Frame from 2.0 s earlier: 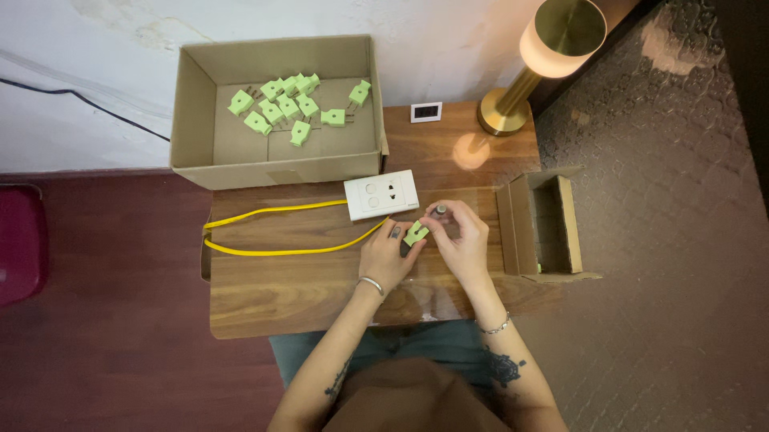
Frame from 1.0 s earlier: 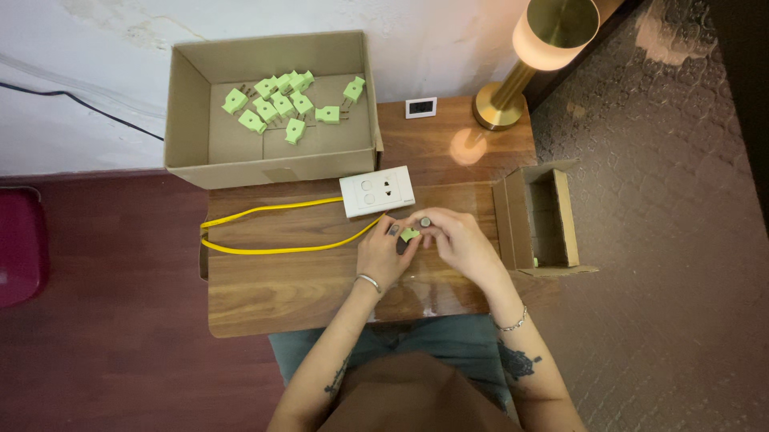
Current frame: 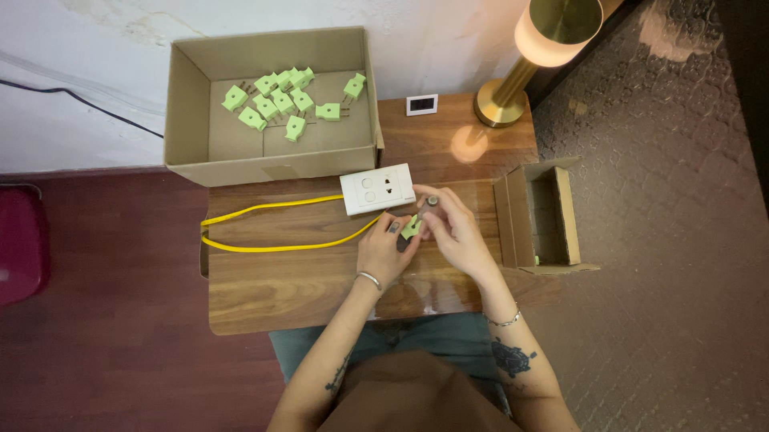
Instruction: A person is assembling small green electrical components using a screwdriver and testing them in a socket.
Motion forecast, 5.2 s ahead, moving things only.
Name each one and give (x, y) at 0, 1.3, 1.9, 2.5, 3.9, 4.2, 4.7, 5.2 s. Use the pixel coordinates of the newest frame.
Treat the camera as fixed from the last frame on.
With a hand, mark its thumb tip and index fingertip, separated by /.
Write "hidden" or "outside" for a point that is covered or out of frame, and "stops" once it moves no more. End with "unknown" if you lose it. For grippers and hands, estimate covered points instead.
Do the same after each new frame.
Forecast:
clear-handled tester screwdriver: (427, 206) (423, 217) (427, 220) (423, 209) (422, 220) stops
right hand: (427, 212)/(414, 190) (410, 223)/(416, 212) (408, 226)/(413, 212) (421, 218)/(414, 199) (412, 228)/(410, 216) (406, 234)/(411, 207) (419, 223)/(407, 211) (408, 231)/(412, 219)

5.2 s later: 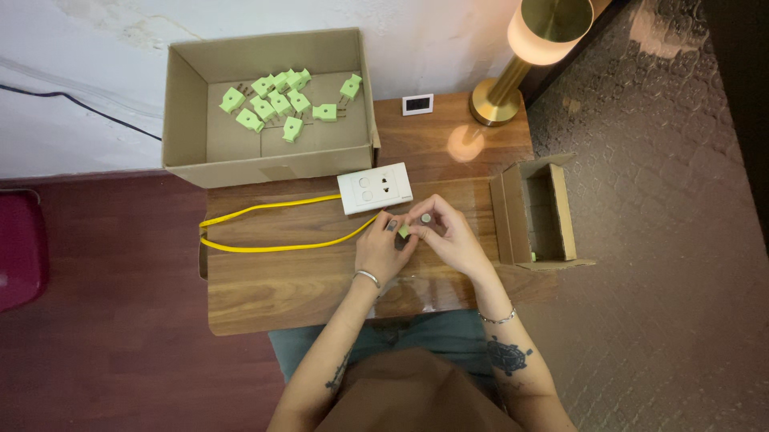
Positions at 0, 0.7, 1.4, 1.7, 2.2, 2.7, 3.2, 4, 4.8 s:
right hand: (404, 228)/(408, 217) (401, 231)/(403, 200) (414, 220)/(404, 198) (404, 226)/(406, 215) (408, 226)/(406, 199) (407, 228)/(412, 216) (407, 228)/(409, 196) (416, 218)/(408, 200) (417, 217)/(408, 207)

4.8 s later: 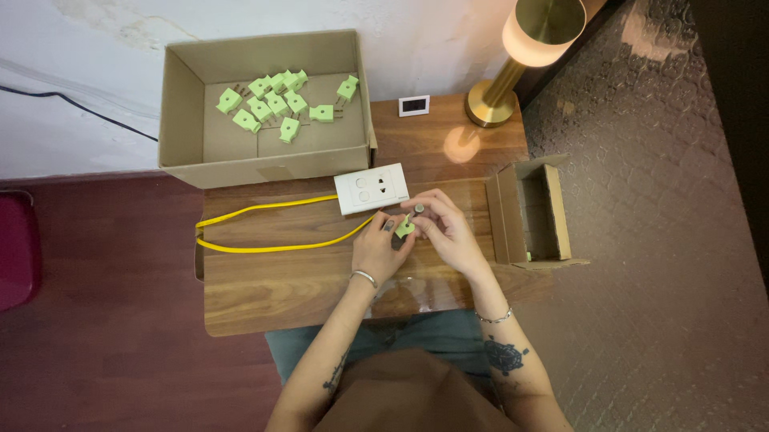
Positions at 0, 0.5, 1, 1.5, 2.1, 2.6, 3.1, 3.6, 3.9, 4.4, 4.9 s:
clear-handled tester screwdriver: (416, 212) (415, 212) (440, 203) (450, 191) stops
green plug cover: (405, 227) (405, 227) (407, 225) (409, 225) (409, 227) (404, 237) (402, 238) (402, 237) (406, 236) (417, 214) (411, 219)
metal plug prong: hidden hidden (416, 213) (418, 213) (418, 215) (418, 234) stops
metal plug prong: hidden hidden (421, 218) (422, 218) (422, 220) (418, 241) stops
left hand: (413, 236)/(404, 220) (414, 236)/(405, 220) (414, 237)/(405, 219) (414, 236)/(406, 220) (416, 238)/(406, 221) (406, 249)/(404, 230) stops
right hand: (413, 216)/(404, 207) (411, 217)/(407, 203) (433, 207)/(435, 194) (454, 210)/(454, 207) (430, 227)/(424, 221) (426, 229)/(419, 223) (411, 248)/(409, 229) (409, 247)/(408, 229) (412, 244)/(412, 226) (425, 223)/(424, 210) (425, 227)/(418, 225)

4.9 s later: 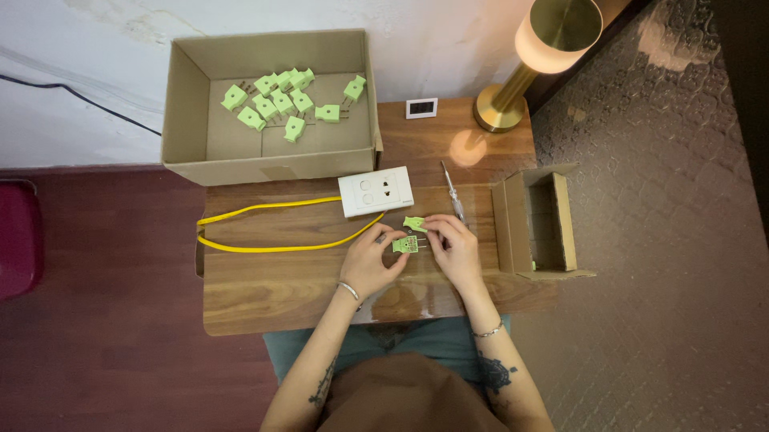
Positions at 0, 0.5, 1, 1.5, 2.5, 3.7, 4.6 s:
green plug cover: (415, 223) (424, 213) stops
metal plug prong: (422, 240) (421, 240) (421, 241) (421, 240) (428, 225) stops
metal plug prong: (422, 246) (421, 246) (421, 247) (421, 246) (421, 247) (423, 248) (427, 230)
right hand: (428, 232)/(422, 230) (432, 226)/(431, 221) (433, 230)/(428, 225) (427, 240)/(424, 238) (438, 232)/(438, 231) (423, 251)/(423, 248) (436, 236)/(433, 234)

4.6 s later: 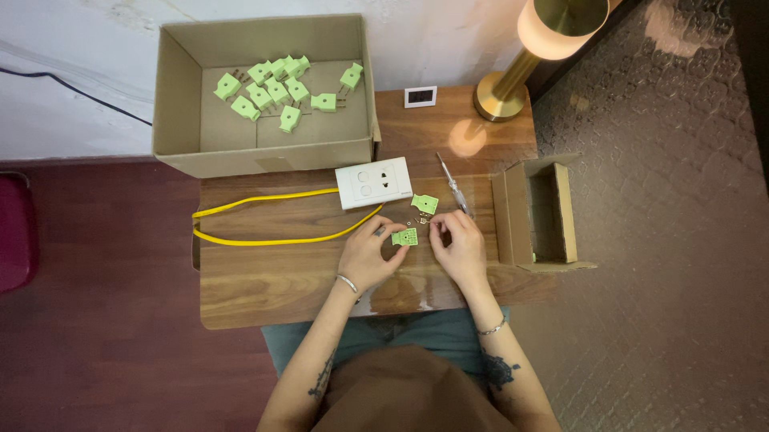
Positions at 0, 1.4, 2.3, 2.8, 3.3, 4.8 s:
left hand: (404, 251)/(405, 232) (366, 226)/(370, 211) (385, 244)/(390, 242) (381, 238)/(387, 242) (390, 242)/(391, 240) (389, 241)/(391, 240)
right hand: (434, 228)/(432, 225) (414, 247)/(414, 231) (414, 247)/(415, 232) (414, 247)/(416, 231) (415, 247)/(416, 230) (434, 229)/(432, 226)

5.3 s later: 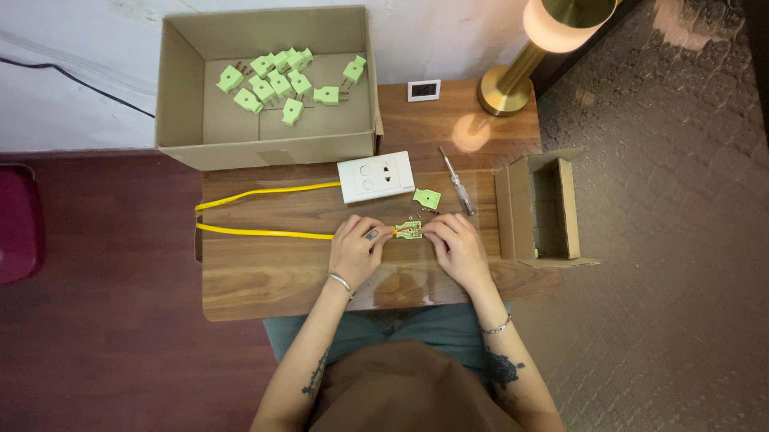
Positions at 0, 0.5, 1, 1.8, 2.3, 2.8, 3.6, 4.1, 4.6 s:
metal plug prong: (429, 211) (429, 211) (430, 211) (424, 226) stops
right hand: (427, 233)/(423, 233) (429, 236)/(423, 237) (442, 216)/(440, 211) (430, 225)/(431, 226) (419, 230)/(419, 228) stops

